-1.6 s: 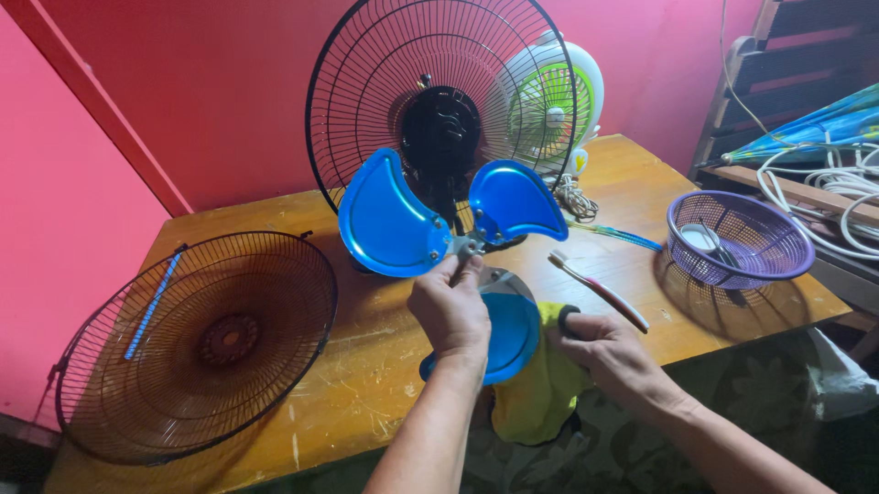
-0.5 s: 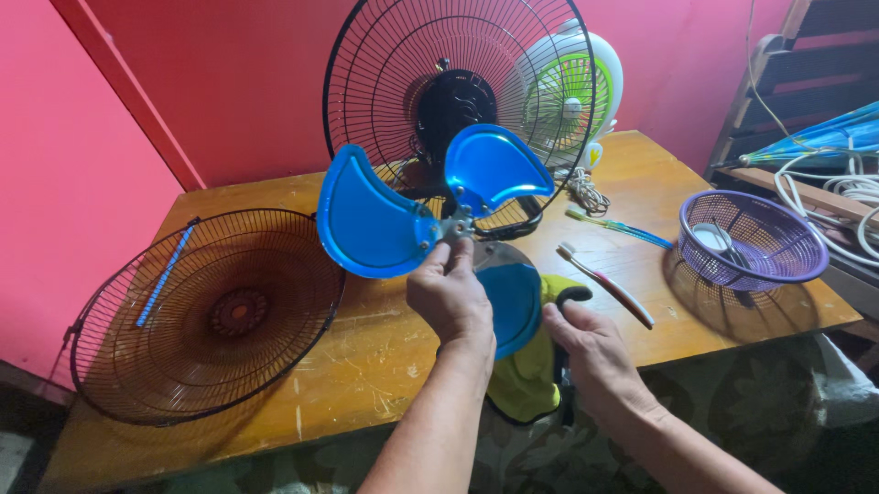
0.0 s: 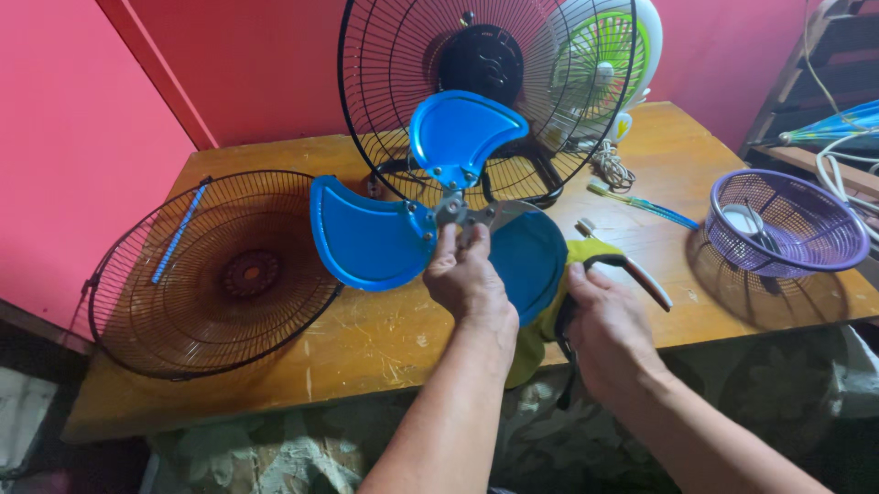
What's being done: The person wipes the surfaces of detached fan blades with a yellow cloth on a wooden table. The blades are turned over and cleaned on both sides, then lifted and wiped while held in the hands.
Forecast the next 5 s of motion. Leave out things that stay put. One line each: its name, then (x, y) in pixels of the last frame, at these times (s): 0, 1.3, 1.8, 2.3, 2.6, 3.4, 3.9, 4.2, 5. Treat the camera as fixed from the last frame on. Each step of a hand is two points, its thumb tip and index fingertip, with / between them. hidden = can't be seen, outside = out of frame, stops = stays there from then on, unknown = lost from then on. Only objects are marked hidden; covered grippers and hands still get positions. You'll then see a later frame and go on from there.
blue three-blade fan propeller: (453, 214) (543, 236) (545, 234) (548, 223) (570, 228) (562, 235) (571, 239) (578, 226) (575, 221)
yellow and dark grey cloth: (552, 313) (573, 247) (615, 254) (576, 263) (593, 275) (598, 298) (608, 294) (586, 299) (584, 300)
left hand: (483, 224)/(459, 206) (551, 265)/(529, 235) (553, 265)/(527, 225) (543, 269)/(540, 228) (551, 285)/(568, 244) (557, 288)/(558, 243) (552, 292)/(552, 247) (543, 288)/(566, 240) (545, 283)/(566, 238)
right hand: (575, 267)/(563, 276) (580, 241)/(568, 243) (649, 220)/(626, 220) (571, 269)/(570, 237) (573, 273)/(567, 250) (580, 256)/(571, 264) (611, 237)/(580, 255) (604, 237)/(578, 251) (586, 245)/(573, 241)

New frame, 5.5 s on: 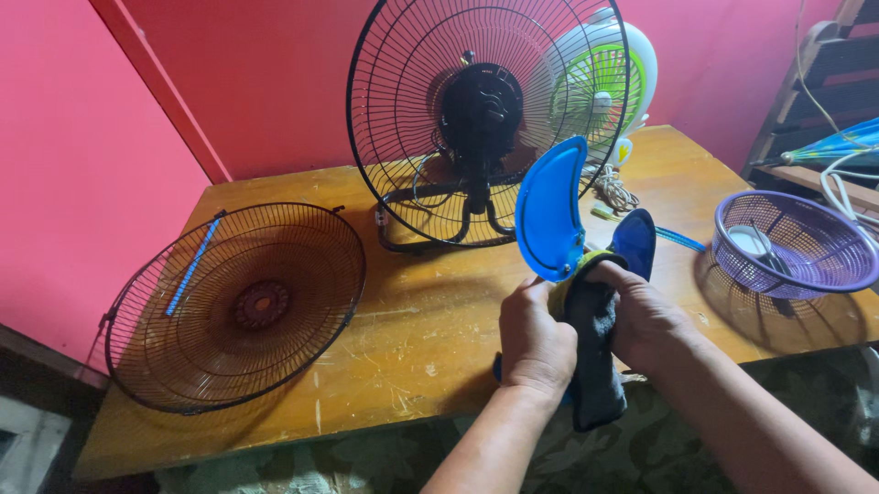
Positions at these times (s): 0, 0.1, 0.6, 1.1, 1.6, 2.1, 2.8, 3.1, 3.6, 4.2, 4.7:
blue three-blade fan propeller: (574, 255) (573, 255) (572, 261) (574, 268) (579, 269) (586, 292) (548, 277) (550, 289) (506, 328) (520, 314) (517, 297)
yellow and dark grey cloth: (592, 333) (591, 333) (592, 315) (600, 322) (605, 319) (619, 331) (643, 359) (648, 341) (756, 197) (660, 230) (554, 268)
left hand: (549, 316)/(566, 271) (546, 314)/(564, 273) (543, 303)/(556, 264) (557, 308)/(556, 275) (568, 305)/(561, 266) (577, 338)/(577, 288) (535, 323)/(521, 268) (538, 337)/(520, 286) (501, 374)/(480, 324) (514, 346)/(508, 310) (529, 327)/(520, 296)
right hand: (590, 267)/(579, 269) (585, 270)/(576, 270) (615, 267)/(587, 273) (609, 283)/(591, 292) (624, 278)/(598, 289) (617, 279)/(601, 293) (694, 301)/(662, 308) (674, 295)/(653, 293) (767, 184)/(748, 179) (670, 214)/(661, 196) (545, 297)/(534, 264)

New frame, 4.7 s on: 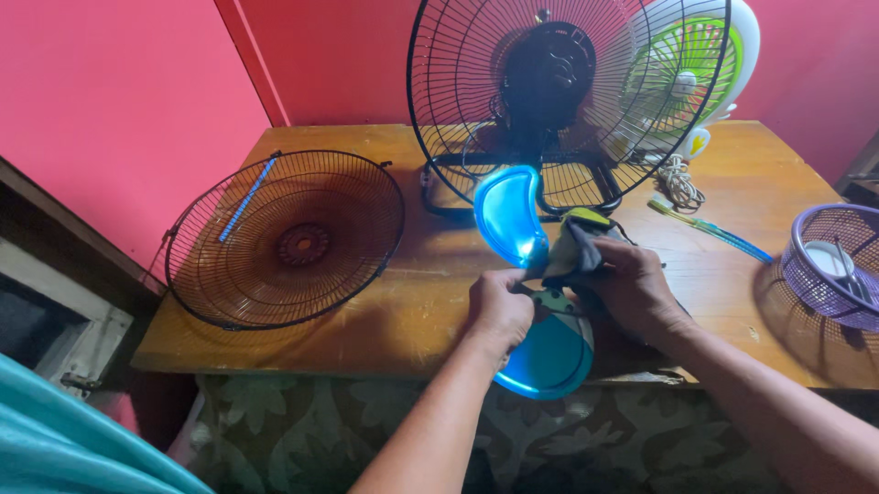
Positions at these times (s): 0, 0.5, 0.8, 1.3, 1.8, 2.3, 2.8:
blue three-blade fan propeller: (541, 274) (571, 259) (557, 241) (522, 178) (529, 146) (517, 119) (574, 95)
yellow and dark grey cloth: (584, 250) (632, 250) (672, 250) (741, 182) (610, 206) stops
left hand: (549, 306)/(545, 274) (558, 291)/(559, 249) (544, 275)/(543, 230) (509, 217)/(508, 171) (513, 177)/(518, 143) (512, 134)/(511, 116) (515, 120)/(507, 114)
right hand: (570, 279)/(565, 244) (627, 222)/(622, 210) (675, 196)/(676, 192) (779, 117)/(788, 100) (621, 160)/(639, 125) (568, 160)/(582, 156) (587, 140)/(593, 120)

